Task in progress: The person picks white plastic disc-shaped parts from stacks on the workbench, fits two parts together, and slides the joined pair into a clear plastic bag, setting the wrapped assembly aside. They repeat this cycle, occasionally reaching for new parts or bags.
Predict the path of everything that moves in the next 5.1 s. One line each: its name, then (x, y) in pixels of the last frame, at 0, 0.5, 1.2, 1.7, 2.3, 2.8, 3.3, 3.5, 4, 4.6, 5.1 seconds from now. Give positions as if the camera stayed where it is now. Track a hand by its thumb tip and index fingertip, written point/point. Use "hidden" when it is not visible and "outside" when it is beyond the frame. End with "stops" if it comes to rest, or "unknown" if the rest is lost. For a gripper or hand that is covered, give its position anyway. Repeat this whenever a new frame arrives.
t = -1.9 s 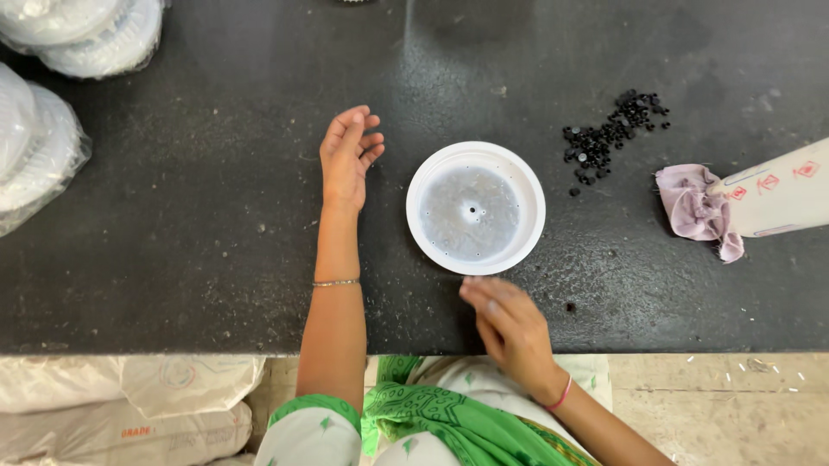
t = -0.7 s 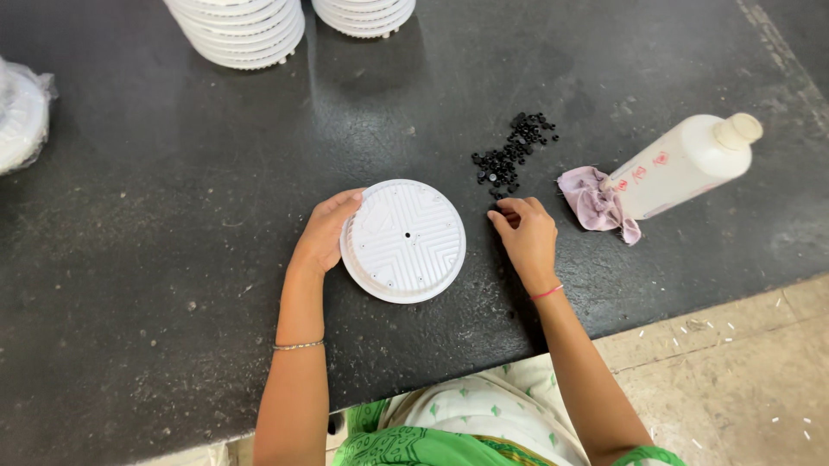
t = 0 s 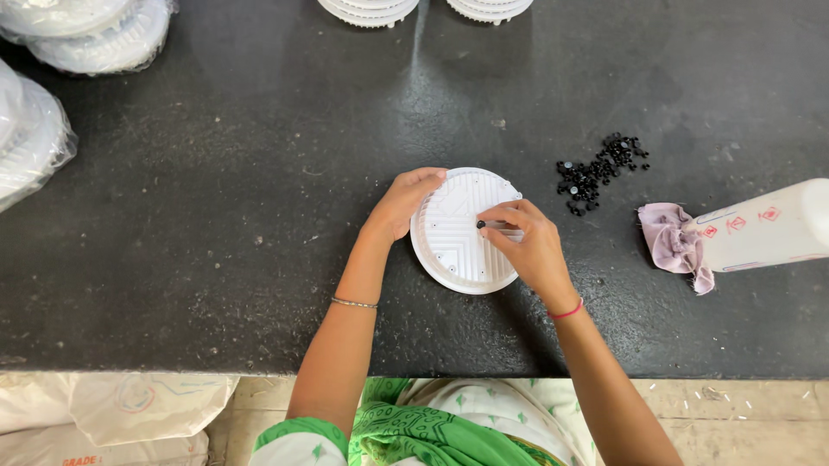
white plastic disc: (471, 230) (472, 229) (472, 230) (471, 216) outside outside outside stops
white plastic disc: hidden hidden hidden hidden outside outside outside outside outside (313, 167) (462, 212)
white plastic disc: hidden hidden hidden hidden outside outside outside outside outside (239, 129) (489, 218)
clear plastic bag: hidden hidden hidden hidden outside outside outside outside outside (314, 171) (471, 215)
left hand: (441, 175)/(450, 177) (443, 174)/(452, 176) (449, 175)/(454, 176) (453, 184)/(451, 157) (367, 127)/(352, 100) (355, 112)/(353, 101) (357, 111)/(352, 97) (269, 88)/(241, 80) outside (277, 182)/(247, 143) (486, 251)/(449, 187)
right hand: (484, 232)/(480, 217) (491, 227)/(489, 207) (483, 231)/(481, 159) (492, 204)/(506, 145) (548, 56)/(551, 32) outside (495, 33)/(484, 8) (488, 236)/(475, 218) (479, 271)/(475, 259) (489, 259)/(483, 244) (489, 220)/(498, 156)

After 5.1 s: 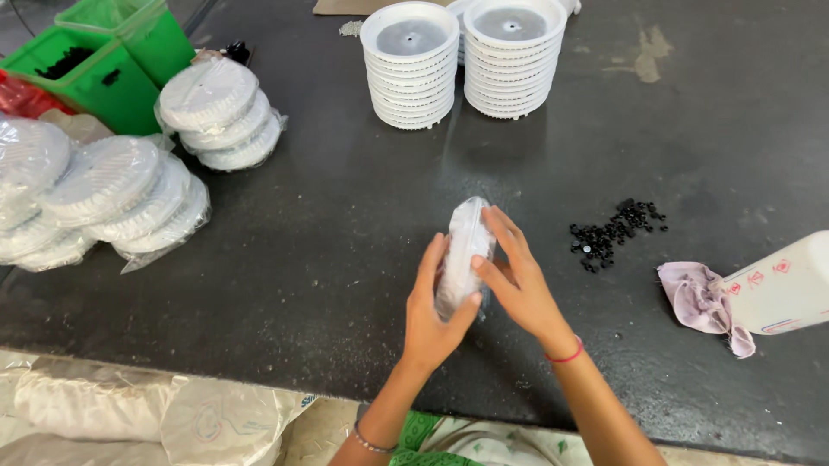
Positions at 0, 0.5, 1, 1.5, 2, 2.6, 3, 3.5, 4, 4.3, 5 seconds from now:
white plastic disc: (460, 256) (449, 285) (450, 286) (454, 301) (432, 264) (469, 287) (467, 288) (492, 307) (519, 264) (528, 260) (516, 270)
white plastic disc: (477, 259) (471, 284) (475, 286) (480, 300) hidden hidden hidden hidden hidden hidden hidden
clear plastic bag: (466, 259) (459, 287) (464, 282) (467, 303) (438, 270) (484, 297) (482, 301) (397, 285) (358, 305) (132, 427) hidden
left hand: (472, 284)/(440, 233) (446, 268)/(445, 260) (405, 253)/(407, 255) (452, 267)/(451, 260) (443, 235)/(440, 234) (505, 255)/(503, 247) (415, 248)/(412, 253) (330, 253)/(344, 251) (331, 329)/(324, 306) (122, 428)/(99, 412) (146, 405)/(117, 407)
right hand: (476, 260)/(483, 211) (468, 287)/(464, 273) (526, 281)/(520, 277) (485, 275)/(486, 264) (509, 273)/(501, 263) (537, 341)/(557, 295) (525, 294)/(524, 291) (558, 304)/(553, 308) (576, 281)/(575, 288) (584, 286)/(584, 285) (570, 295)/(566, 303)

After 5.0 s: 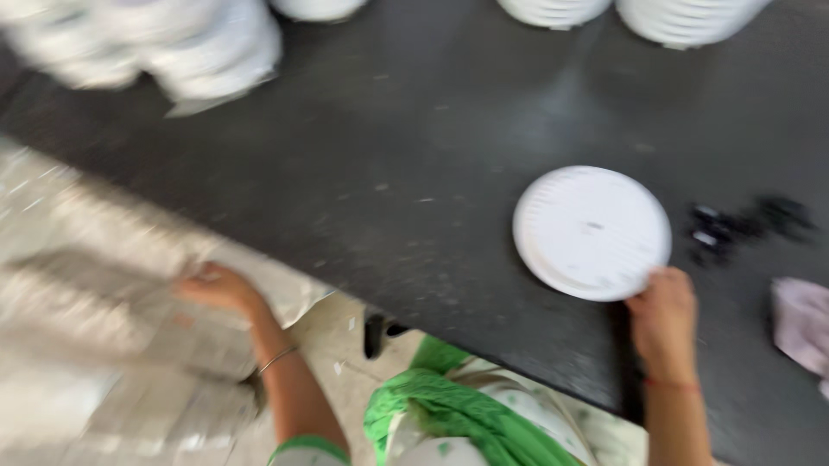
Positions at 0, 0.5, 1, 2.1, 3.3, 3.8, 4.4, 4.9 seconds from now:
white plastic disc: (592, 232) (568, 234) (571, 241) (576, 240) (576, 237) (573, 236) (618, 275) (669, 257)
small black grommet: hidden hidden (693, 262) (589, 233) (589, 232) (605, 251) (622, 271) hidden
left hand: (191, 261)/(163, 256) (525, 161)/(528, 155) (546, 178)/(548, 172) (552, 177)/(552, 175) (550, 178)/(552, 174) (543, 169)/(542, 165) (569, 198)/(552, 186) (571, 184)/(592, 150)
right hand: (649, 278)/(639, 284) (626, 279)/(617, 279) (698, 271)/(708, 262) (593, 242)/(590, 227) (615, 259)/(589, 235) (609, 265)/(585, 234) (715, 312)/(695, 292) outside/(801, 242)

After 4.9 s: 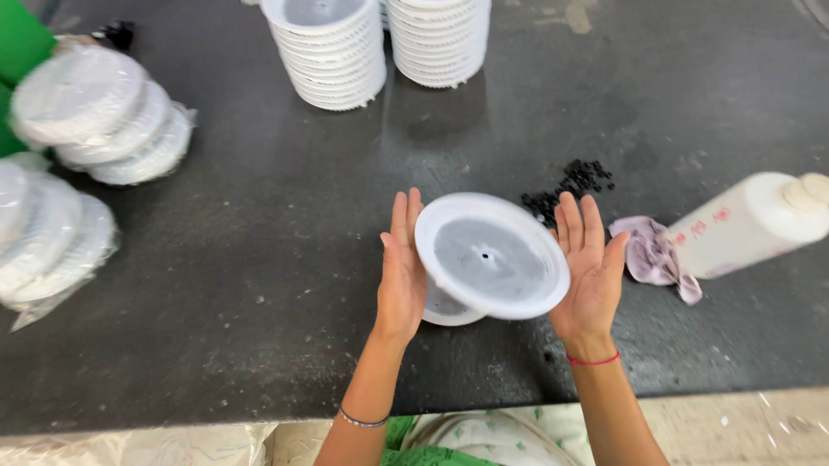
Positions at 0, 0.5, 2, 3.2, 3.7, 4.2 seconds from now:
white plastic disc: (492, 255) (447, 213) (394, 165) (419, 135) stops
white plastic disc: (447, 295) (447, 295) (447, 295) (442, 264) (421, 248) (440, 269)
left hand: (382, 236)/(403, 196) (350, 195)/(384, 170) (315, 189)/(346, 163) (313, 199)/(345, 192) (348, 195)/(396, 200) (409, 219)/(420, 224)
right hand: (626, 236)/(585, 196) (563, 181)/(516, 160) (455, 170)/(445, 167) (435, 325)/(422, 299) (473, 261)/(467, 250) (534, 242)/(543, 235)

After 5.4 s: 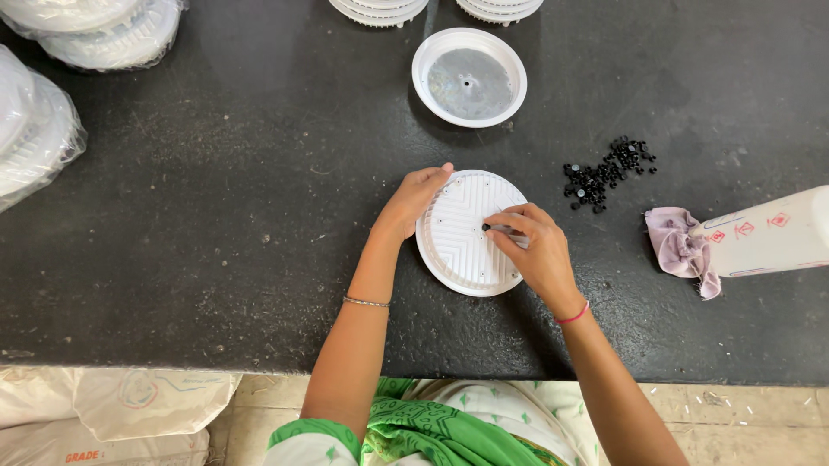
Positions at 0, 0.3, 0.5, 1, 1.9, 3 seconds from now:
white plastic disc: (475, 233) (475, 233) (476, 233) (476, 234) (466, 170) (473, 70)
small black grommet: (486, 227) (485, 227) (485, 227) (474, 214) (455, 190) hidden
left hand: (449, 166)/(457, 183) (448, 165)/(457, 181) (447, 165)/(457, 182) (448, 163)/(458, 182) (405, 147)/(399, 106) (320, 120)/(336, 107)
right hand: (491, 235)/(488, 221) (496, 227)/(498, 202) (491, 224)/(495, 159) (487, 235)/(478, 167) (531, 195)/(520, 179) (476, 127)/(467, 113)

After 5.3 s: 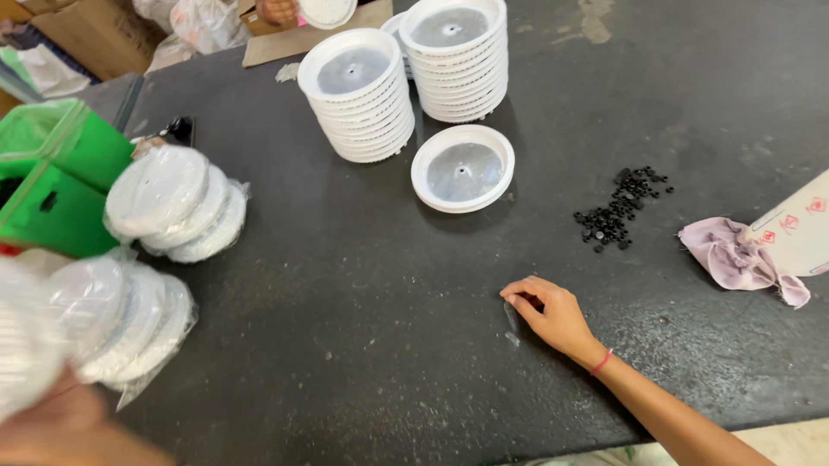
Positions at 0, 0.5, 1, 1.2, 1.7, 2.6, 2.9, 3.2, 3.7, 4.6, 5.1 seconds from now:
bagged pair of white discs: (23, 337) (438, 300) (507, 321) (521, 330) (527, 332) (516, 304) (523, 320) (522, 340) (532, 345) (496, 328) (476, 318)
left hand: outside (423, 317)/(388, 291) (484, 305)/(464, 263) (504, 311)/(492, 280) (500, 297)/(495, 294) (491, 310)/(492, 304) (490, 294)/(490, 289) (483, 272)/(481, 268) (482, 316)/(465, 291) (483, 324)/(479, 315) (402, 306)/(409, 305)
right hand: (512, 299)/(507, 295) (518, 295)/(516, 263) (522, 307)/(506, 263) (528, 313)/(512, 277) (549, 296)/(546, 285) (539, 306)/(535, 300) (539, 279)/(539, 274) (519, 257)/(521, 254) (560, 292)/(543, 263) (507, 325)/(504, 316) (536, 278)/(529, 286)

